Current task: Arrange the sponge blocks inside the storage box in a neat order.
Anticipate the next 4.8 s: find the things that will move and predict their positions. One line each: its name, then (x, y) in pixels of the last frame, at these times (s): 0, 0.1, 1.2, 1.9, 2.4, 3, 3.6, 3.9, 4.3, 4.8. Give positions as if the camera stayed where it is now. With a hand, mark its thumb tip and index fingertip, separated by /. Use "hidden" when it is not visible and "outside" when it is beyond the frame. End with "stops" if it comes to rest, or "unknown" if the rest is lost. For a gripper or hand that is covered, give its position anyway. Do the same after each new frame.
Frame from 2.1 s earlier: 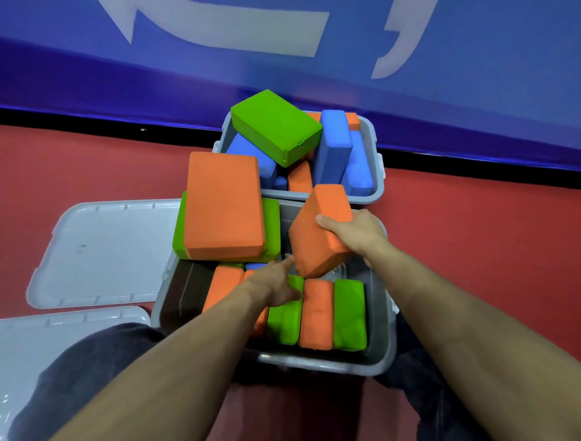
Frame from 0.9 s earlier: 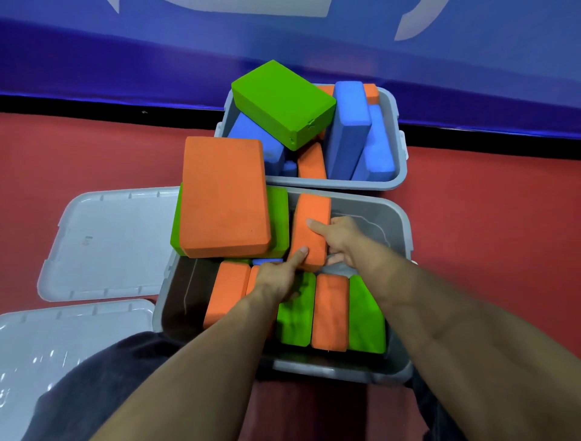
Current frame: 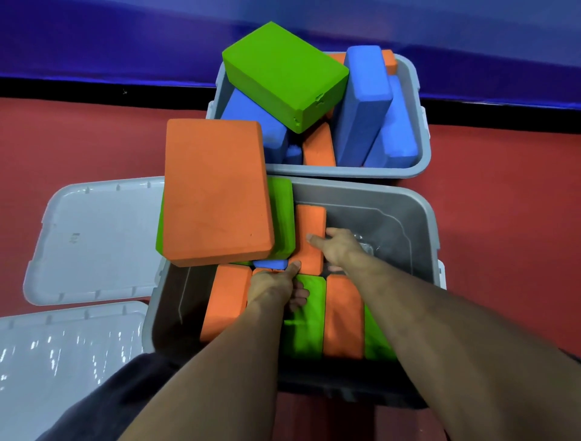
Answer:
orange sponge block: (218, 191) (218, 191) (310, 190) (365, 225) (347, 232) (340, 239) (341, 240) (347, 243) stops
green sponge block: (281, 218) (281, 218) (281, 218) (281, 218) (281, 218) (281, 218) (281, 218) (221, 217) (269, 197) (391, 211)
left hand: (300, 262)/(298, 285) (304, 263)/(299, 283) (331, 185)/(283, 196) (352, 211)/(362, 216) (332, 230)/(339, 226) (327, 244)/(315, 259) (321, 236)/(313, 267) (270, 235)/(273, 251) (303, 198)/(290, 218) (361, 147)/(369, 180)
right hand: (305, 234)/(321, 231) (305, 235)/(325, 224) (329, 173)/(329, 164) (367, 215)/(370, 198) (342, 224)/(345, 216) (335, 237)/(341, 243) (330, 241)/(340, 247) (336, 231)/(341, 219) (341, 199)/(360, 165) (366, 248)/(378, 156)

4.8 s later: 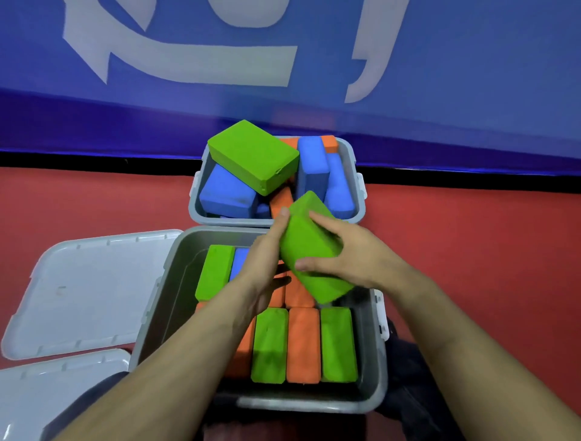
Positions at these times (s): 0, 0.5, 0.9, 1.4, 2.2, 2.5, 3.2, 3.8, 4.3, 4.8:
green sponge block: (314, 246) (330, 249) (340, 249) (335, 266) (333, 266) (333, 267) (331, 269) (335, 273) (330, 275) (329, 277)
left hand: (289, 208)/(303, 228) (310, 233)/(325, 237) (323, 236)/(336, 237) (319, 264)/(326, 258) (312, 265)/(318, 263) (311, 256)/(326, 263) (322, 269)/(320, 273) (334, 275)/(325, 279) (327, 279)/(314, 285) (326, 281)/(308, 287)
right hand: (294, 268)/(306, 212) (315, 234)/(319, 225) (330, 231)/(331, 227) (327, 250)/(339, 255) (340, 268)/(337, 250) (332, 290)/(341, 255) (324, 271)/(337, 272) (338, 263)/(337, 296) (328, 269)/(334, 286) (327, 276)/(329, 288)

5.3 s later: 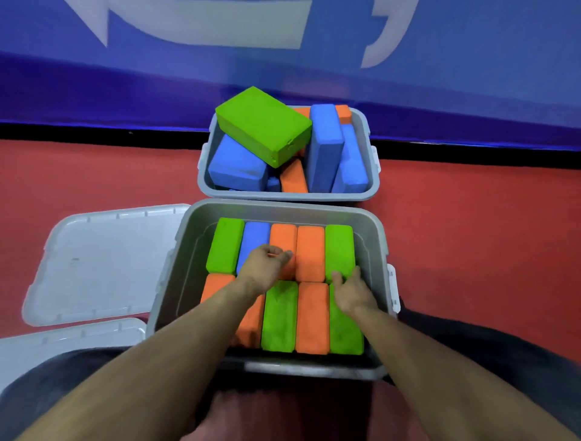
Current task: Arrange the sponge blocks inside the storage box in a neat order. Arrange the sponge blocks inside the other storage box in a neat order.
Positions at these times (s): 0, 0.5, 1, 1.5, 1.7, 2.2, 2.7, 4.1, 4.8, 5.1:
orange sponge block: (283, 247) (283, 247) (283, 247) (342, 249) (354, 249) (372, 247) (466, 251) (506, 251) stops
orange sponge block: (310, 254) (310, 254) (310, 254) (371, 248) (383, 248) (401, 247) (496, 255) (535, 257) stops
green sponge block: (340, 252) (340, 252) (340, 252) (399, 247) (409, 246) (429, 245) (525, 255) (561, 252) stops
gray storage box: (274, 286) (274, 286) (278, 286) (350, 284) (366, 282) (390, 279) (493, 284) (500, 280) stops
gray storage box: (289, 155) (289, 155) (289, 155) (289, 155) (289, 155) (289, 155) (289, 155) (290, 174) (266, 294) (258, 322)
green sponge block: (263, 125) (263, 125) (263, 125) (263, 125) (263, 125) (263, 125) (263, 125) (263, 140) (234, 262) (221, 292)
blue sponge block: (238, 165) (238, 165) (238, 165) (238, 165) (238, 165) (238, 165) (238, 165) (238, 178) (186, 324) (169, 361)
left hand: (290, 253)/(282, 257) (203, 296)/(181, 290) (184, 281)/(167, 286) (242, 299)/(246, 296) (243, 291)/(257, 295) (230, 269)/(237, 285) (286, 229)/(293, 242) (275, 207)/(285, 215) (244, 338)/(276, 352) (217, 363)/(227, 401)
right hand: (336, 270)/(357, 267) (300, 320)/(311, 285) (285, 313)/(292, 275) (261, 298)/(261, 264) (250, 302)/(247, 274) (261, 293)/(270, 275) (365, 287)/(372, 275) (319, 222)/(323, 192) (276, 321)/(272, 283) (273, 329)/(279, 286)

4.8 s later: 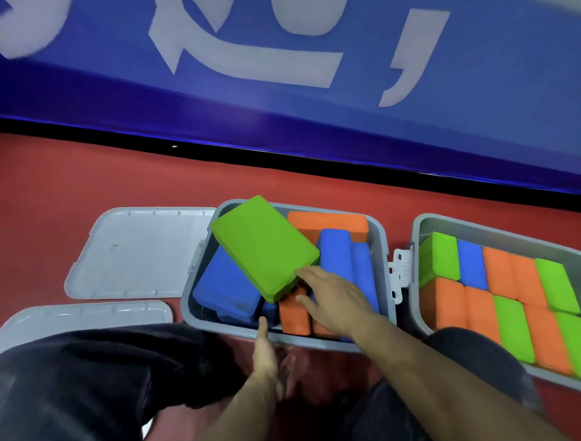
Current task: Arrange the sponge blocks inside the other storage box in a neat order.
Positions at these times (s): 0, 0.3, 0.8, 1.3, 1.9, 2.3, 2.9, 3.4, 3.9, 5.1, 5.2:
gray storage box: (289, 275) (283, 293) (279, 291) stops
green sponge block: (265, 247) (256, 265) (256, 258) (250, 218) (269, 213) (283, 195) (276, 210) (286, 200) (330, 233) (347, 243) (348, 250)
blue sponge block: (228, 286) (216, 308) (212, 299) (212, 299) (212, 299) (241, 280) (245, 277) (224, 241) (222, 223) (226, 229) (227, 227)
left hand: (267, 310)/(290, 333) (244, 327)/(245, 368) (273, 276)/(260, 300) (241, 209)/(243, 233) (233, 199)/(250, 203) (236, 274)/(208, 274) (244, 265)/(219, 267) (215, 218)/(190, 220) (193, 206)/(191, 226) (201, 208)/(198, 227) (203, 207)/(199, 225)
right hand: (297, 294)/(295, 266) (295, 298)/(301, 268) (279, 296)/(302, 256) (226, 266)/(252, 215) (253, 216)/(283, 197) (273, 197)/(299, 178) (266, 214)/(286, 183) (281, 213)/(301, 174) (325, 270)/(325, 214) (309, 259)/(352, 206) (311, 260)/(355, 211)

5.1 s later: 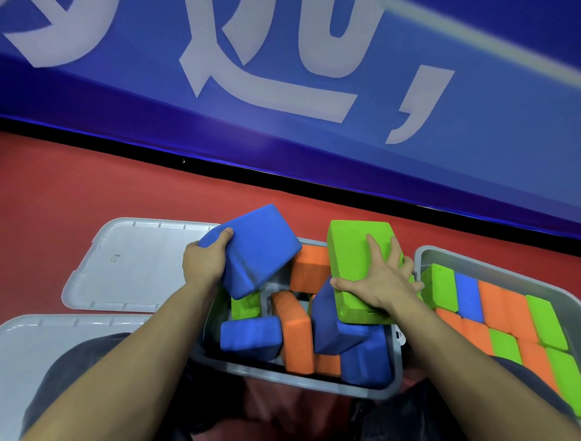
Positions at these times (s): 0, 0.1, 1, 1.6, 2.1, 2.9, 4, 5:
blue sponge block: (253, 249) (254, 248) (255, 248) (254, 244) (265, 249) (283, 243) (294, 246) (298, 244)
blue sponge block: (251, 336) (251, 336) (251, 336) (251, 336) (251, 336) (251, 336) (261, 317) (236, 258)
green sponge block: (245, 306) (245, 306) (245, 306) (245, 306) (245, 306) (245, 287) (251, 306) (251, 306)
left hand: (230, 228)/(222, 245) (233, 227)/(224, 243) (232, 229)/(224, 243) (231, 225)/(221, 240) (251, 222)/(237, 232) (250, 314)/(235, 296) (258, 344)/(254, 309) (243, 219)/(208, 231)
right hand: (329, 283)/(368, 236) (331, 284)/(371, 241) (340, 285)/(378, 251) (319, 262)/(345, 233) (250, 250)/(274, 230) (274, 246)/(291, 235) (290, 246)/(301, 241) (297, 243)/(307, 241)

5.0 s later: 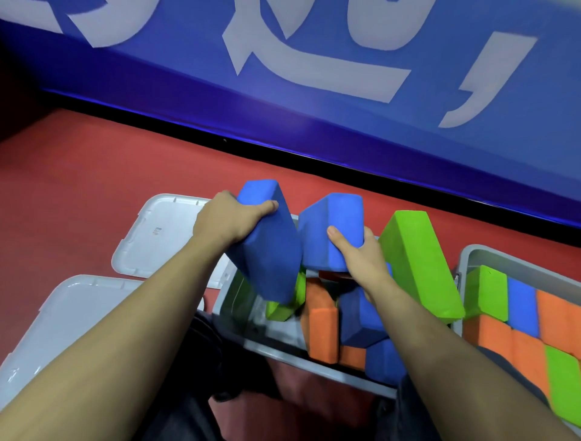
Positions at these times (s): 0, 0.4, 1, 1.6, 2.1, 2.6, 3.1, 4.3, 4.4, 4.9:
blue sponge block: (331, 232) (341, 214) (347, 202) (427, 210) (433, 231) (439, 235) stops
blue sponge block: (265, 241) (266, 208) (257, 199) (301, 198) (311, 206) (305, 208) (290, 219) (307, 204) (308, 205) (302, 218)
green sponge block: (287, 301) (287, 301) (287, 301) (287, 301) (287, 301) (287, 301) (287, 301) (280, 278) (281, 278) (273, 302)
left hand: (275, 202)/(240, 211) (266, 183)/(234, 191) (257, 185)/(235, 203) (294, 183)/(271, 199) (306, 191)/(280, 204) (301, 192)/(276, 205) (279, 207)/(273, 214) (295, 282)/(267, 281) (294, 282)/(271, 281) (279, 311)/(261, 300)
right hand: (330, 231)/(341, 229) (335, 215)/(349, 215) (336, 231)/(363, 191) (409, 264)/(429, 211) (412, 271)/(433, 233) (357, 245)/(376, 210) (279, 217)/(293, 212) (308, 208)/(315, 212) (308, 209)/(315, 212) (302, 215)/(309, 223)

